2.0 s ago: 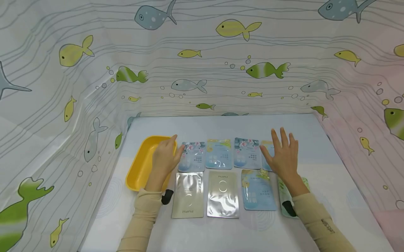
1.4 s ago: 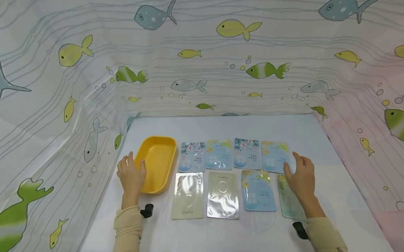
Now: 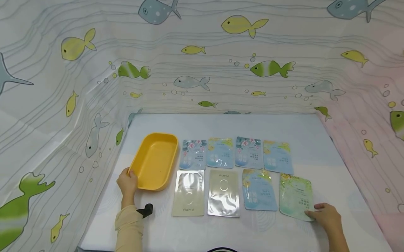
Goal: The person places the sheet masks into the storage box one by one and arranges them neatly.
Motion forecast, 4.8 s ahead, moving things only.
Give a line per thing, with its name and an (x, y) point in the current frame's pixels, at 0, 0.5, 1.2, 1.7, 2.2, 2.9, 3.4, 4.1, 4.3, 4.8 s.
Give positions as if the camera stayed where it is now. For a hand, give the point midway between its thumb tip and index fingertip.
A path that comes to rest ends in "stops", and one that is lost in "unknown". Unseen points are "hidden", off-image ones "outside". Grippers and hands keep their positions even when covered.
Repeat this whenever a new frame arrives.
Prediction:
green sheet mask packet: (297, 197) (295, 192) (271, 172) (222, 150) (193, 146) (159, 155) (153, 160) (152, 165) stops
right hand: (308, 213) (310, 209) (282, 183) (232, 160) (201, 157) (164, 164) (155, 167) (155, 174) stops

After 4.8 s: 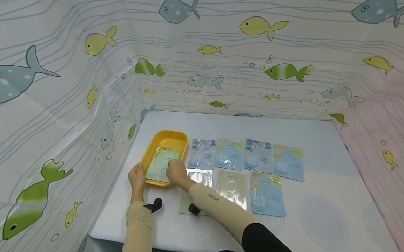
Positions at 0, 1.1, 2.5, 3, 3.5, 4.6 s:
right hand: (165, 171) (210, 172) (288, 199) (284, 201) (280, 202) (281, 200)

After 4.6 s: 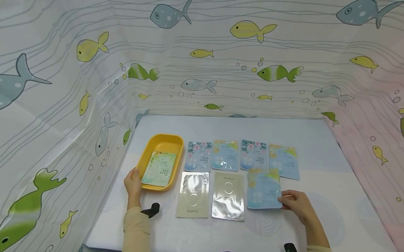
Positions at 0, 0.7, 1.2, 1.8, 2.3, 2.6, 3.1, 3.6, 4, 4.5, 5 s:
blue sheet mask packet with yellow flowers: (264, 188) (240, 170) (210, 160) (180, 155) (164, 161) (162, 165) (160, 167) (159, 168) stops
right hand: (277, 199) (250, 179) (219, 168) (188, 162) (171, 166) (167, 169) (166, 171) (164, 174) (165, 175) (167, 175) (178, 174)

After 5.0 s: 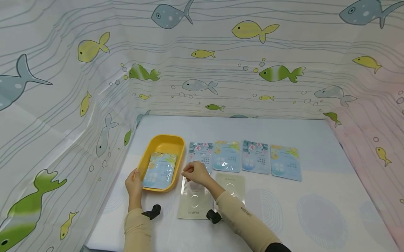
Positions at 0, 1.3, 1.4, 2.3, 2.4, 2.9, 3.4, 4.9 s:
right hand: (179, 175) (210, 184) (212, 184) (237, 191) (239, 192) (242, 194) (239, 197) (241, 199)

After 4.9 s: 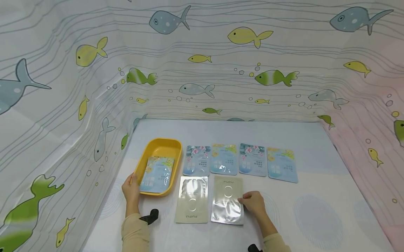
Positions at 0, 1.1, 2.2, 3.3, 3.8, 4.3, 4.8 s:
silver foil sheet mask packet: (227, 200) (224, 194) (208, 180) (193, 173) (185, 171) (177, 170) (171, 167)
right hand: (238, 202) (235, 192) (217, 179) (201, 171) (193, 168) (185, 167) (177, 166)

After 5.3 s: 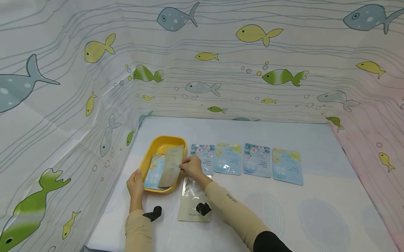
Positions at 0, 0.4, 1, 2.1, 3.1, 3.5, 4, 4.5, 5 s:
silver foil sheet mask packet: (171, 167) (168, 168) (166, 170) stops
right hand: (176, 166) (173, 169) (171, 169) (173, 168) (188, 172) (193, 177) (202, 184) (206, 195) (204, 198)

